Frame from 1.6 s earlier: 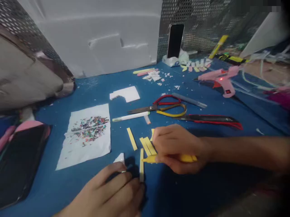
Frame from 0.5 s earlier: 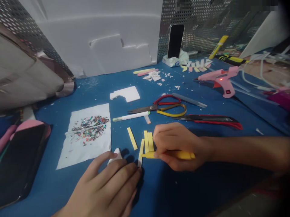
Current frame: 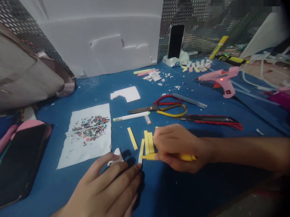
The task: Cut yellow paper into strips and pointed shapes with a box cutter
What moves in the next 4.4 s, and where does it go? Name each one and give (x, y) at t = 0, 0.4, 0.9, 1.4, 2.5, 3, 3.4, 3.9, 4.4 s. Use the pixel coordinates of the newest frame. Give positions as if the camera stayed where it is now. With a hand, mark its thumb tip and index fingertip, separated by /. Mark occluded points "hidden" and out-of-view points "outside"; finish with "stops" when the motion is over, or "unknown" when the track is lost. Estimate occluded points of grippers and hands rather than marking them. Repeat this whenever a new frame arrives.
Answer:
yellow highlighter marker: (169, 157) (170, 148) (160, 125) (154, 132) (154, 135) (154, 136) (162, 137) (170, 152) (168, 154)
left hand: (134, 187)/(142, 179) (136, 186)/(143, 177) (137, 188)/(144, 178) (138, 189)/(145, 179) (138, 189)/(145, 179) (139, 191)/(146, 181) (141, 202)/(148, 189) (138, 203)/(145, 185) (137, 195)/(143, 181)
right hand: (163, 157)/(174, 160) (161, 148)/(172, 153) (159, 135)/(149, 131) (151, 144)/(142, 139) (152, 146)/(143, 144) (152, 147)/(144, 146) (156, 144)/(148, 146) (158, 164)/(149, 159) (156, 165)/(154, 162)

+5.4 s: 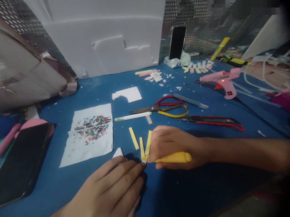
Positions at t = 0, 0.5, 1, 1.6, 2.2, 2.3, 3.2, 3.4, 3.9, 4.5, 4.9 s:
yellow highlighter marker: (167, 158) (166, 148) (166, 145) (169, 153) (170, 156) (170, 157) (169, 157) (171, 161) (170, 156) stops
left hand: (138, 193)/(146, 180) (137, 189)/(146, 178) (136, 193)/(144, 181) (137, 193)/(145, 180) (137, 191)/(144, 179) (135, 190)/(143, 179) (133, 189)/(144, 179) (135, 189)/(144, 178) stops
right hand: (157, 170)/(153, 164) (156, 158)/(153, 155) (157, 155)/(152, 153) (159, 165)/(155, 162) (159, 167)/(155, 163) (161, 170)/(156, 166) (161, 172)/(156, 166) (163, 176)/(158, 170) (161, 170)/(156, 167) (160, 164)/(155, 161) (161, 167)/(156, 163)

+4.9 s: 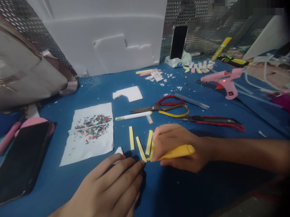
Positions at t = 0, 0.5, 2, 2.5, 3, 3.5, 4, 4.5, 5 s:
yellow highlighter marker: (171, 154) (170, 155) (166, 142) (159, 140) (154, 140) stops
narrow yellow paper strip: (141, 149) (141, 149) (140, 149) (140, 150) (140, 150) (142, 152) (145, 154) stops
left hand: (135, 188)/(143, 178) (134, 187)/(144, 178) (134, 187)/(145, 177) (136, 189)/(145, 178) (137, 192)/(146, 181) (140, 195)/(146, 182) (142, 196)/(149, 184) (145, 199)/(152, 186) (149, 207)/(153, 185)
right hand: (162, 167)/(157, 163) (161, 168)/(157, 165) (158, 149)/(149, 146) (155, 149)/(143, 145) (153, 147)/(146, 146) stops

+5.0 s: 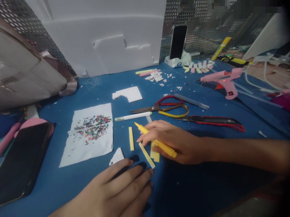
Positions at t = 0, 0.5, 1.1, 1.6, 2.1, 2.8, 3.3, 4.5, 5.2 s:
yellow highlighter marker: (155, 139) (155, 140) (162, 132) (166, 138) (168, 152) (167, 152) (166, 148) (169, 155) (171, 156)
narrow yellow paper strip: (147, 156) (146, 155) (142, 147) (141, 146) (141, 146) (142, 146) (142, 146) (141, 146) (142, 149)
left hand: (149, 208)/(153, 186) (147, 207)/(156, 189) (143, 209)/(146, 179) (143, 201)/(144, 173) (143, 200)/(144, 175) (143, 198)/(144, 175) (142, 196)/(143, 174) (139, 193)/(142, 175) (139, 192)/(141, 174)
right hand: (154, 149)/(146, 147) (154, 150)/(144, 148) (159, 140)/(147, 135) (156, 140)/(153, 143) (159, 154)/(158, 159) (157, 152)/(157, 155) (158, 149)/(156, 153) (161, 157)/(159, 165) (163, 161)/(160, 168)

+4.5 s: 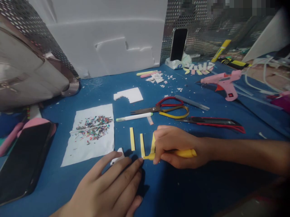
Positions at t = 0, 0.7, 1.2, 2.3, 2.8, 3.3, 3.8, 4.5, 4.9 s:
left hand: (140, 193)/(142, 175) (140, 192)/(142, 174) (140, 192)/(143, 175) (138, 187)/(143, 172) (137, 185)/(144, 171) (137, 185)/(143, 170) (138, 184)/(145, 169) (138, 179)/(147, 164) (139, 180)/(147, 164)

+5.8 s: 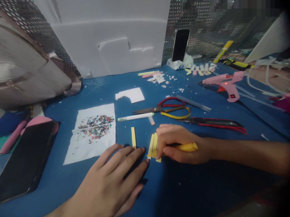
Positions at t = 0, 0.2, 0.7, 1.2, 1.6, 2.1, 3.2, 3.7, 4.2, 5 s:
yellow highlighter marker: (174, 150) (173, 150) (175, 151) (175, 151) (175, 151) (178, 137) (171, 146) (176, 151) stops
narrow yellow paper strip: (151, 146) (152, 147) (152, 146) (151, 146) (151, 146) (151, 146) (146, 151) stops
right hand: (162, 151)/(160, 160) (163, 151)/(161, 160) (164, 152)/(163, 162) (164, 152)/(164, 162) (164, 152)/(163, 163) (170, 129)/(169, 145) (161, 148)/(160, 153) (164, 151)/(165, 161) (166, 153)/(167, 163) (168, 155)/(166, 164)

